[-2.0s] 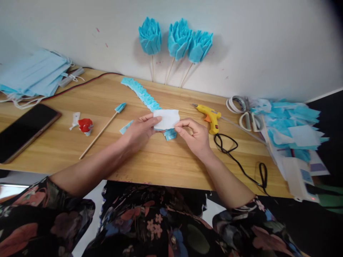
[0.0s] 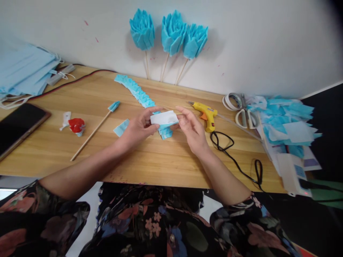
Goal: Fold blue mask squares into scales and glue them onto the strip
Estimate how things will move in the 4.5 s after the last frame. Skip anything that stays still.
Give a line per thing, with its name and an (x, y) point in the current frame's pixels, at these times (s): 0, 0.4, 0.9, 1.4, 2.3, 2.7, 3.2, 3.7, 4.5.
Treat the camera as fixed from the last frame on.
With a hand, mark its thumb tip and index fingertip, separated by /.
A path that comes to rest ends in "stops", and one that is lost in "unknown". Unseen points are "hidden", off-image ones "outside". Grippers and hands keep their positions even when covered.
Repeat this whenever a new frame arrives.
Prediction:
blue and white mask square: (164, 119) (164, 117) (176, 90) (162, 96) (175, 111) (175, 110) (174, 105) (174, 105) (171, 103)
yellow hot glue gun: (206, 113) (206, 113) (206, 113) (205, 112) (220, 106) stops
left hand: (162, 128)/(164, 110) (162, 126)/(163, 106) (175, 101)/(171, 102) (163, 98)/(160, 105) (177, 112)/(170, 120) (174, 111)/(169, 119) (172, 108)/(164, 117) (169, 101)/(162, 112) (172, 106)/(164, 115)
right hand: (178, 120)/(174, 108) (170, 124)/(168, 110) (181, 98)/(182, 96) (210, 120)/(219, 109) (193, 94)/(179, 109) (181, 103)/(180, 110) (189, 100)/(177, 108) (171, 112)/(172, 107) (179, 104)/(176, 99)

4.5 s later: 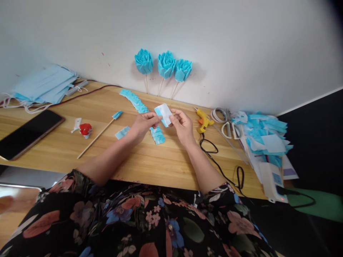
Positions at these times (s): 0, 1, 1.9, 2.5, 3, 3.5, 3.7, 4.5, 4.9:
left hand: (164, 117)/(157, 124) (165, 119)/(159, 126) (163, 117)/(160, 123) (160, 112)/(159, 116) (160, 114)/(159, 117) (164, 115)/(162, 119) (166, 117)/(164, 117) (164, 116)/(160, 119) (163, 116)/(161, 124)
right hand: (170, 116)/(168, 112) (170, 116)/(168, 121) (163, 122)/(164, 115) (166, 122)/(160, 118) (164, 121)/(162, 121) (166, 118)/(168, 111) (167, 118)/(167, 109) (165, 120)/(165, 113) (168, 117)/(167, 116)

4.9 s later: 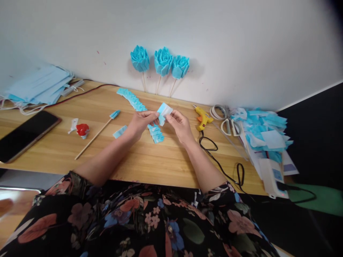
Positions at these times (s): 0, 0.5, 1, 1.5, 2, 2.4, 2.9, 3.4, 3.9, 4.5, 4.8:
blue and white mask square: (163, 113) (162, 122) (163, 122) (162, 121) (167, 115) (166, 116) (163, 116) (164, 116) (164, 117) (166, 116) (167, 116)
right hand: (166, 115)/(165, 114) (168, 119)/(165, 119) (169, 120)/(165, 121) (170, 114)/(165, 109) (167, 116)/(168, 107) (166, 118)/(166, 108) (170, 113)/(166, 109) (164, 120)/(162, 111) (164, 119)/(162, 111) (168, 116)/(166, 107) (168, 116)/(166, 107)

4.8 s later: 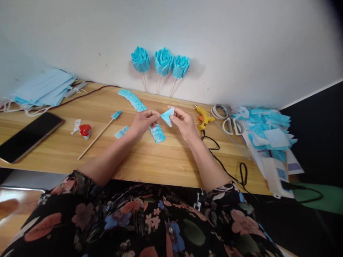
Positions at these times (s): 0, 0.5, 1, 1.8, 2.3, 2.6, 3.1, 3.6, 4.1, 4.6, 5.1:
blue and white mask square: (168, 116) (171, 114) (166, 117) (168, 125) (165, 115) (166, 116) (166, 116) (166, 117) (165, 116) (157, 106) (158, 105)
left hand: (160, 115)/(158, 120) (156, 109)/(157, 112) (165, 119)/(162, 123) (167, 124)/(163, 129) (164, 117)/(159, 122) (166, 118)/(160, 123) (165, 118)/(162, 121) (165, 118)/(163, 120) (164, 119)/(160, 121) (155, 109)/(152, 114) (155, 108)/(152, 114)
right hand: (170, 116)/(167, 107) (172, 115)/(169, 106) (167, 119)/(163, 108) (170, 112)/(169, 106) (167, 114)/(164, 108) (167, 117)/(165, 107) (166, 118)/(164, 107) (166, 117)/(164, 107) (167, 118)/(164, 107) (207, 115)/(211, 121) unknown

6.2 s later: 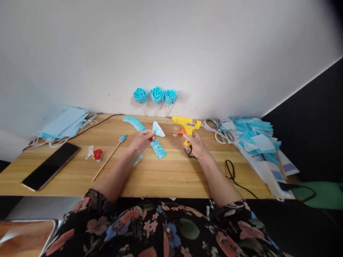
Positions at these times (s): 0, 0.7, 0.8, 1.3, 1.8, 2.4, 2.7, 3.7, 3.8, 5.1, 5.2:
yellow hot glue gun: (187, 124) (180, 129) (179, 129) (178, 130) (178, 129) (178, 130) (178, 130) (184, 126) stops
right hand: (182, 133)/(179, 130) (183, 134)/(175, 139) (182, 134)/(176, 140) (181, 134)/(176, 139) (180, 135)/(178, 142) (180, 135)/(178, 139) (179, 136)/(178, 142) (188, 131)/(182, 140) (186, 131)/(181, 140) stops

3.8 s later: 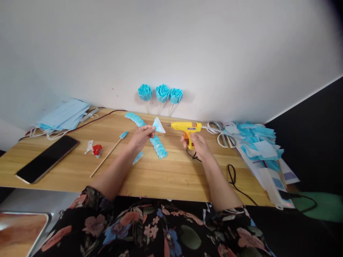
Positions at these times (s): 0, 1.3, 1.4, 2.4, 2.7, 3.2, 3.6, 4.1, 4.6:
blue and white mask square: (158, 126) (161, 130) (159, 128) (156, 125) (152, 122) (153, 122) (157, 124) stops
yellow hot glue gun: (187, 127) (190, 129) (188, 128) (182, 133) (191, 128) (193, 127) (194, 130) stops
left hand: (157, 127)/(153, 134) (159, 131)/(156, 136) (157, 129)/(154, 134) (155, 126)/(152, 131) (152, 124)/(148, 129) (153, 125)/(149, 129) (156, 127)/(151, 132) stops
right hand: (192, 132)/(184, 141) (189, 134)/(183, 139) (189, 134)/(183, 141) (182, 139)/(185, 146) (193, 133)/(184, 140) (192, 126)/(191, 133) (196, 131)/(195, 134) (199, 160)/(201, 149) (193, 151)/(191, 146)

